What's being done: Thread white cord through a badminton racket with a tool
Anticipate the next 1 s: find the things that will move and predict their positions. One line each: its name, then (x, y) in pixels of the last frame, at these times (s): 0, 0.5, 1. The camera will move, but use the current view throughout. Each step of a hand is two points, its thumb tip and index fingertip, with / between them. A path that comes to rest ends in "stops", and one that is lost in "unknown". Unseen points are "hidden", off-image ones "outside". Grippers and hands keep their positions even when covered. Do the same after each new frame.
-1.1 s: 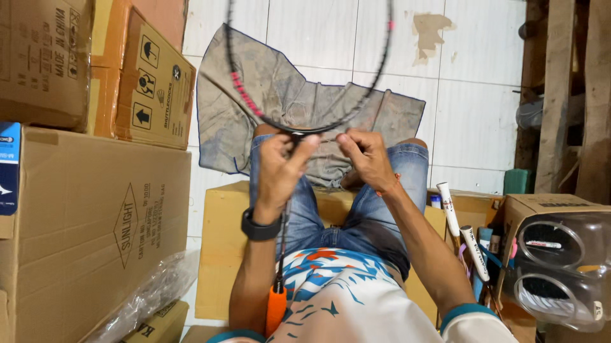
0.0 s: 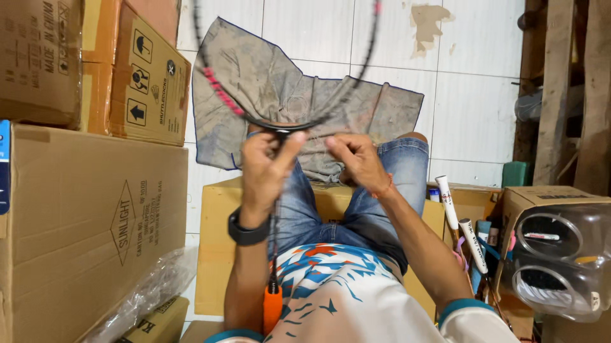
black badminton racket with orange grip: (284, 133) (297, 131) (294, 131)
thin white cord: (318, 137) (314, 121) (328, 135)
left hand: (302, 136)/(301, 141) (315, 131)/(311, 139) (313, 125)/(318, 140)
right hand: (328, 141)/(334, 158) (321, 135)/(319, 157) (348, 150)/(335, 144)

